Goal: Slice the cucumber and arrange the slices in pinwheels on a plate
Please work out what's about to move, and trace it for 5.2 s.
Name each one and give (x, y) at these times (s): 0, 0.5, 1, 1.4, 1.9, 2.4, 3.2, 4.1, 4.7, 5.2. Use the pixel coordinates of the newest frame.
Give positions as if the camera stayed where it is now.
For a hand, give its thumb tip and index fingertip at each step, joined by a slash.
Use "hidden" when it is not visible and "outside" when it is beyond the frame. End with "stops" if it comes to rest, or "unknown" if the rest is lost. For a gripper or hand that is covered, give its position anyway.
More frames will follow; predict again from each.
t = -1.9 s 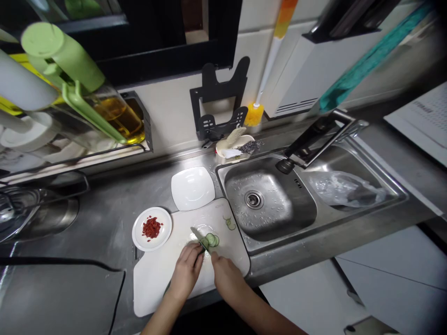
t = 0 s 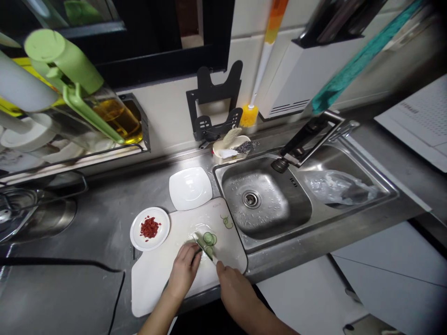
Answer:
kitchen knife with black handle: (208, 252) (204, 244) (202, 242) (202, 242) (203, 248) (203, 250) (214, 262) (227, 256) (227, 264) (228, 287)
large dark green cucumber: (183, 264) (184, 263) (183, 264) (179, 269) (175, 275) (142, 292) (134, 289) stops
left hand: (198, 253)/(201, 249) (198, 253)/(202, 247) (198, 253)/(201, 247) (196, 258)/(200, 246) (194, 264)/(200, 252) (149, 268)/(143, 259) (143, 262)/(122, 258) (211, 256)/(200, 235) (209, 242)/(200, 228) (206, 244)/(205, 240)
right hand: (231, 274)/(219, 267) (223, 267)/(213, 263) (218, 263)/(209, 257) (218, 264)/(208, 253) (217, 271)/(208, 264) (220, 272)/(210, 265) (231, 277)/(219, 266) (236, 269)/(223, 259) (243, 277)/(228, 270) (250, 306)/(234, 298)

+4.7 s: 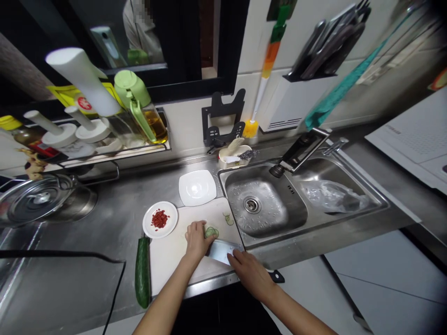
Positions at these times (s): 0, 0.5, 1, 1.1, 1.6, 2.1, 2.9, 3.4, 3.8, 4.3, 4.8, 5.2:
kitchen knife with black handle: (228, 254) (228, 272) (226, 272) (226, 272) (223, 270) (219, 259) (208, 258) (211, 265) (214, 264) stops
thin cucumber slice: hidden hidden hidden (212, 234) (199, 232) (194, 242) (192, 243) (192, 242) (193, 242) (176, 239) stops
left hand: (212, 234)/(205, 222) (209, 236)/(209, 233) (207, 236)/(209, 239) (209, 235)/(209, 238) (198, 233)/(198, 234) (191, 241)/(193, 239) (187, 243)/(190, 245) (187, 244)/(190, 245) (186, 243)/(189, 243) (174, 239)/(177, 237) (201, 236)/(207, 230) (198, 237)/(201, 237)
right hand: (242, 265)/(229, 260) (248, 289)/(233, 282) (243, 289)/(230, 281) (243, 289)/(230, 282) (239, 285)/(227, 278) (232, 271)/(226, 269) (225, 275)/(215, 263) (229, 281)/(219, 269) (237, 286)/(224, 274) stops

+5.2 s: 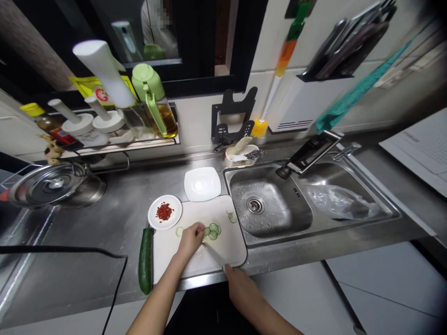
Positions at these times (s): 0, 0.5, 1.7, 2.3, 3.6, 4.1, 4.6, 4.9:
thin cucumber slice: (207, 231) (197, 239) (201, 237) (201, 237) (182, 231) stops
left hand: (201, 232)/(204, 232) (195, 236)/(203, 235) (195, 237)/(199, 231) (194, 237)/(197, 234) (178, 232)/(178, 231) (200, 233)/(201, 229) (207, 237)/(209, 236) (207, 237)/(209, 238)
right hand: (238, 280)/(226, 269) (238, 279)/(228, 268) (238, 275)/(229, 264) (231, 272)/(222, 261) (238, 282)/(228, 266) stops

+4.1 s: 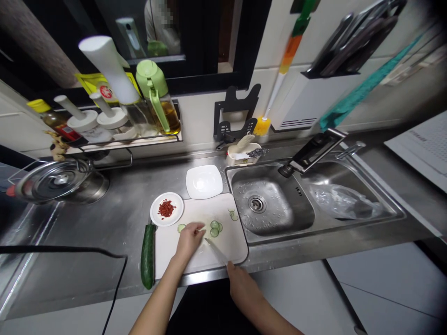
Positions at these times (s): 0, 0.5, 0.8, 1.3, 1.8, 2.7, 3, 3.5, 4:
kitchen knife with black handle: (220, 253) (221, 255) (221, 255) (221, 254) (220, 250) (211, 242) (211, 243) (217, 250) (217, 251)
thin cucumber slice: hidden hidden hidden (210, 229) (199, 231) (199, 230) (199, 231) (186, 227) hidden
left hand: (201, 230)/(203, 227) (208, 234)/(210, 233) (209, 234)/(210, 235) (204, 231)/(208, 231) (193, 233)/(196, 231) (192, 231)/(196, 233) (193, 231)/(196, 233) (183, 228)/(184, 228) (187, 229)/(187, 227)
right hand: (239, 279)/(229, 264) (240, 278)/(229, 264) (240, 278)/(229, 265) (240, 278)/(229, 264) (238, 273)/(228, 259) (225, 262)/(217, 255) (227, 265)/(217, 257) (236, 275)/(226, 258) (235, 274)/(225, 259)

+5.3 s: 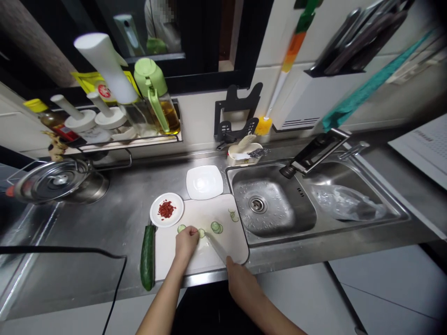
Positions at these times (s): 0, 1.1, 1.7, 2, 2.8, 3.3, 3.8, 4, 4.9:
kitchen knife with black handle: (220, 250) (213, 245) (218, 252) (218, 252) (220, 255) (220, 254) (218, 252) (220, 250) (212, 244)
thin cucumber slice: (201, 233) (201, 233) (193, 230) (183, 229) stops
thin cucumber slice: hidden hidden hidden hidden (215, 226) (213, 228) (201, 230) stops
left hand: (196, 233)/(198, 235) (195, 233)/(198, 235) (189, 231)/(191, 232) (178, 230)/(179, 230) (213, 228)/(215, 224) (207, 229)/(210, 227) (196, 231)/(200, 233) stops
right hand: (238, 275)/(229, 260) (226, 266)/(218, 261) (236, 280)/(226, 261) (236, 278)/(226, 260) (238, 280)/(226, 265) (238, 278)/(226, 264) (238, 277)/(227, 261) (238, 274)/(228, 260) (228, 264)/(219, 257)

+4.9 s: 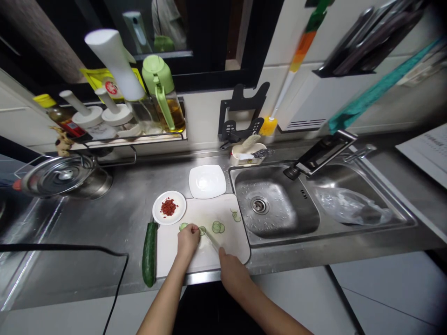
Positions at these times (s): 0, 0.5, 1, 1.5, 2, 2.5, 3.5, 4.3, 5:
kitchen knife with black handle: (214, 243) (214, 243) (220, 251) (219, 252) (220, 252) (221, 252) hidden (216, 244) (215, 243)
thin cucumber slice: (203, 230) (203, 230) (190, 227) (187, 227) stops
thin cucumber slice: hidden hidden hidden hidden (217, 226) (216, 227) (201, 229) stops
left hand: (196, 231)/(199, 232) (196, 231)/(199, 232) (185, 229)/(187, 228) (193, 226)/(193, 225) (212, 231)/(215, 226) (211, 229)/(214, 228) (200, 230)/(200, 225) (198, 230)/(201, 233) (198, 230)/(200, 233)
right hand: (230, 264)/(221, 257) (230, 266)/(220, 255) (238, 279)/(228, 259) (238, 278)/(227, 260) (239, 277)/(228, 263) (239, 279)/(228, 264) unknown

